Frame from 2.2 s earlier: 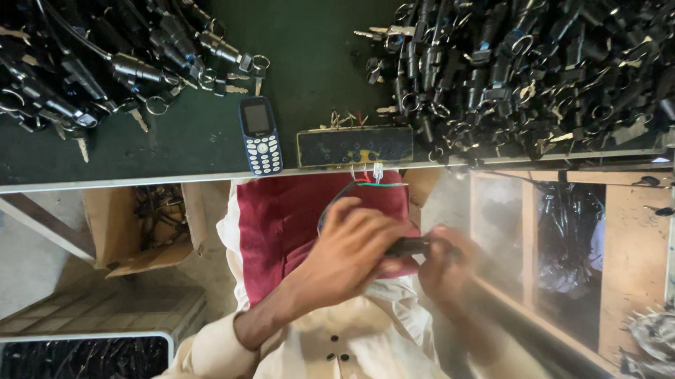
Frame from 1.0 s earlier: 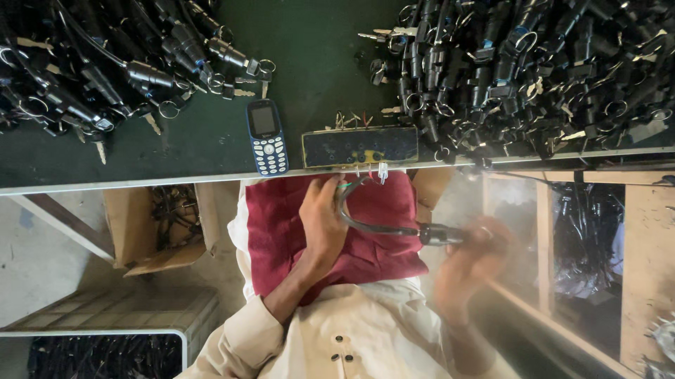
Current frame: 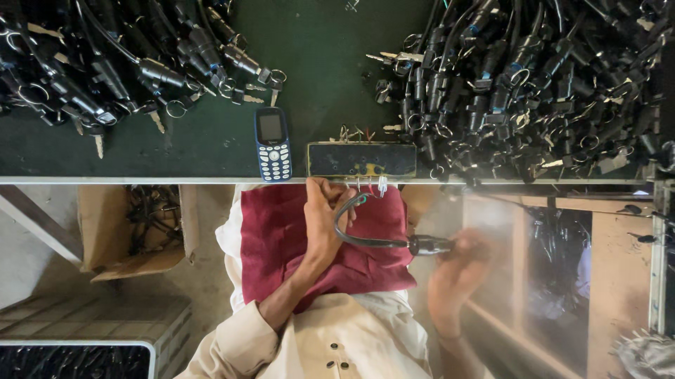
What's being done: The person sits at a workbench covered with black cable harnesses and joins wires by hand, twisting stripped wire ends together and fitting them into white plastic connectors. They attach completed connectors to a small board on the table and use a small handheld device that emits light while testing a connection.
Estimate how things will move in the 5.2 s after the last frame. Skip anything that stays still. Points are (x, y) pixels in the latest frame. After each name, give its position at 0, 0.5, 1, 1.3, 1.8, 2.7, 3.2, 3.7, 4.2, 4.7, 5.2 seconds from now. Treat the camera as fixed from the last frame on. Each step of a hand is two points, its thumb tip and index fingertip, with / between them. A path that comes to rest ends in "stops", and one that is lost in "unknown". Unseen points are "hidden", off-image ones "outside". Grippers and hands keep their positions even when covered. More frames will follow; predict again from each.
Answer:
black ignition switch harness with keys: (395, 243) (393, 245) (392, 245) (383, 247) (358, 243) (128, 17) stops
black ignition switch harness with keys: hidden hidden hidden hidden hidden hidden hidden (361, 193) (345, 217) (346, 249) (341, 214)
left hand: (351, 188)/(332, 187) (351, 189)/(335, 192) (340, 180)/(327, 179) (320, 218)/(314, 201) (372, 263)/(385, 243) (161, 104)/(156, 68) (331, 252)/(342, 247) (365, 199)/(362, 164) (363, 206)/(365, 209) (370, 250)/(367, 257) (350, 204)/(360, 198)
right hand: (464, 241)/(465, 236) (464, 242)/(468, 235) (461, 242)/(463, 236) (444, 243)/(443, 237) (417, 227)/(412, 217) (472, 207)/(468, 191) outside (369, 216)/(359, 203) (398, 185)/(384, 185) (389, 218)/(386, 209) (390, 200)/(383, 183)

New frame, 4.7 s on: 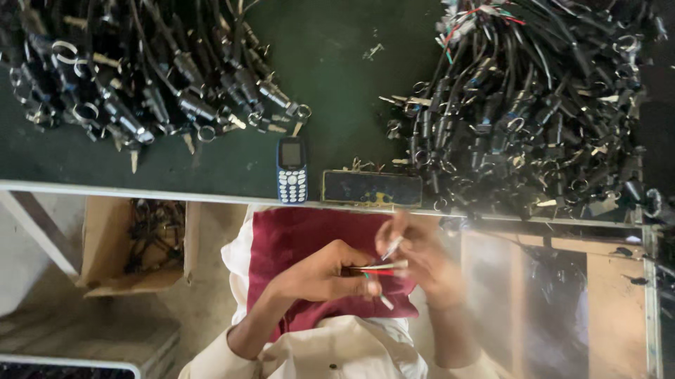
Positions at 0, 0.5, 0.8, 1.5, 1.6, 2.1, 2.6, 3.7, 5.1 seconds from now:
black ignition switch harness with keys: (353, 272) (350, 238) (357, 249) (359, 247) (360, 246) (364, 249) (370, 250) (364, 259) (364, 260)
left hand: (377, 274)/(373, 281) (359, 229)/(369, 224) (370, 245)/(375, 241) (374, 241)/(379, 245) (373, 241)/(379, 247) (378, 246)/(376, 253) (373, 241)/(379, 251) (380, 250)/(371, 262) (383, 251)/(385, 266)
right hand: (395, 245)/(393, 236) (397, 227)/(391, 212) (400, 233)/(395, 213) (391, 227)/(384, 221) (388, 229)/(380, 226) (388, 233)/(380, 227) (386, 239)/(380, 232) (400, 244)/(401, 243) (396, 245)/(390, 243)

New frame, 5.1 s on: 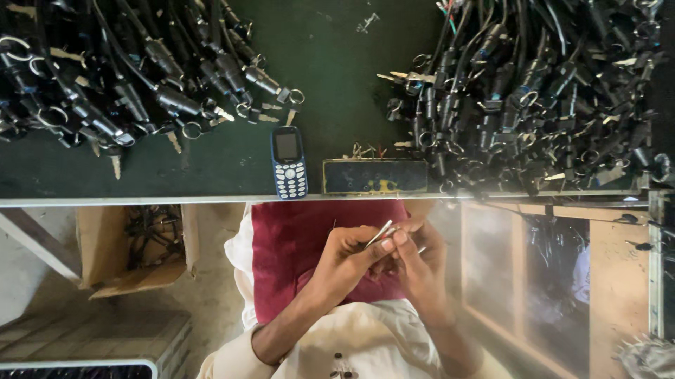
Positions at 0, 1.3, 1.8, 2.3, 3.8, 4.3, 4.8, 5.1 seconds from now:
black ignition switch harness with keys: (371, 251) (358, 251) (379, 253) (380, 251) (368, 251) (373, 245) (364, 249) (367, 249)
left hand: (391, 242)/(394, 256) (364, 224)/(369, 228) (376, 209)/(377, 215) (376, 208)/(368, 216) (363, 204)/(358, 214) (365, 198)/(359, 208) (359, 194)/(357, 220) (361, 197)/(359, 223)
right hand: (404, 233)/(397, 231) (410, 235)/(401, 216) (415, 213)/(402, 221) (386, 213)/(383, 213) (373, 205)/(369, 206) (380, 204)/(374, 202) stops

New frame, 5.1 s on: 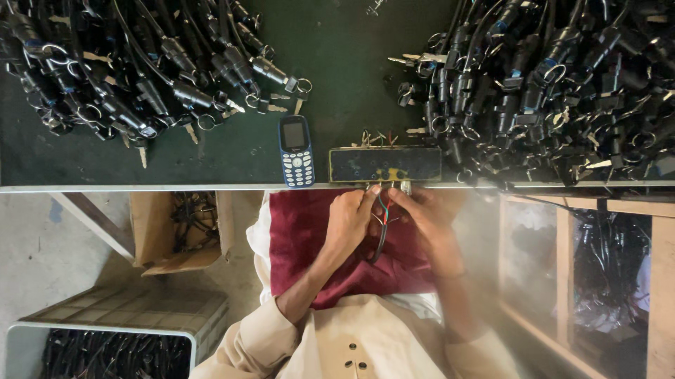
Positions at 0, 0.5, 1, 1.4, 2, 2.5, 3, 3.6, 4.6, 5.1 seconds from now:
black ignition switch harness with keys: (382, 240) (375, 227) (370, 234) (370, 236) (367, 242) (384, 239) (376, 244) (374, 248) hidden hidden
left hand: (375, 186)/(375, 214) (368, 184)/(372, 206) (336, 179)/(352, 197) (395, 261)/(416, 235) (406, 256)/(405, 243) (421, 251)/(417, 232) (409, 257)/(406, 235) (420, 266)/(427, 236) (265, 172)/(271, 159) outside
right hand: (395, 192)/(388, 191) (369, 238)/(366, 227) (384, 256)/(386, 234) (413, 266)/(403, 246) (486, 248)/(480, 233) (458, 219)/(435, 212) (435, 230)/(422, 207) (431, 233)/(427, 202) outside (590, 97)/(578, 90)

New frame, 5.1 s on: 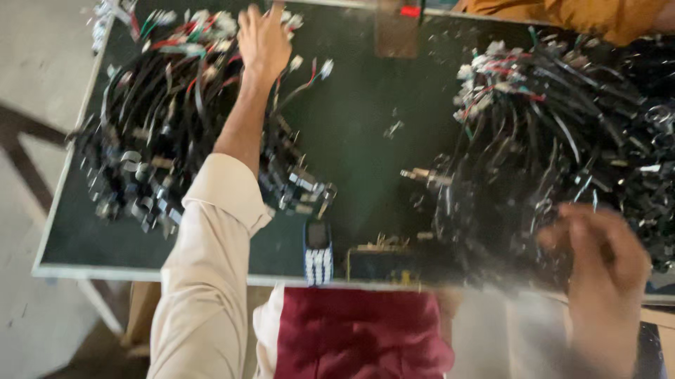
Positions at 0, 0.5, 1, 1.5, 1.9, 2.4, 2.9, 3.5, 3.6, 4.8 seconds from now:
black ignition switch harness with keys: hidden hidden (236, 176) (211, 180) stops
black ignition switch harness with keys: hidden hidden hidden hidden (484, 172) (383, 264) (390, 320) (370, 339) (341, 345) (338, 360)
right hand: (577, 225)/(566, 217) (579, 270)/(571, 268) (535, 291)/(527, 279) (501, 151)/(514, 171) (451, 177)/(477, 187) (388, 291)/(385, 274) (438, 302)/(427, 282) (394, 349)/(385, 315) (374, 370)/(361, 340) (449, 377)/(432, 360)

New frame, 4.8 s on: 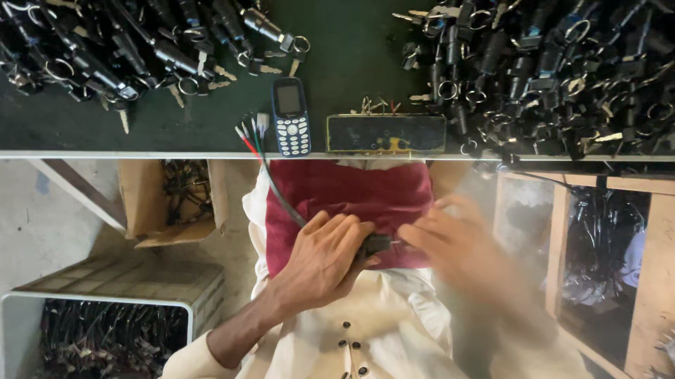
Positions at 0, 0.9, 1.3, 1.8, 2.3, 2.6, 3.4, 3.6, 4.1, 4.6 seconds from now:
black ignition switch harness with keys: (322, 232) (311, 211) (222, 21) outside stops
black ignition switch harness with keys: hidden hidden hidden outside (343, 165) (350, 187) (365, 199) stops
left hand: (369, 257)/(365, 230) (350, 243)/(355, 215) (258, 86)/(265, 45) (372, 220)/(383, 198) (333, 129)/(343, 97) (347, 152)/(364, 147) (375, 177)/(377, 181) (370, 179)/(375, 184) (377, 182)/(381, 184) (377, 185)/(383, 178)
right hand: (434, 242)/(418, 228) (377, 223)/(368, 194) (481, 194)/(511, 145) outside (348, 217)/(347, 193) (389, 209)/(383, 185) (406, 164)/(389, 164) (400, 166)/(385, 166) (398, 175)/(399, 165) (392, 175)/(394, 178)

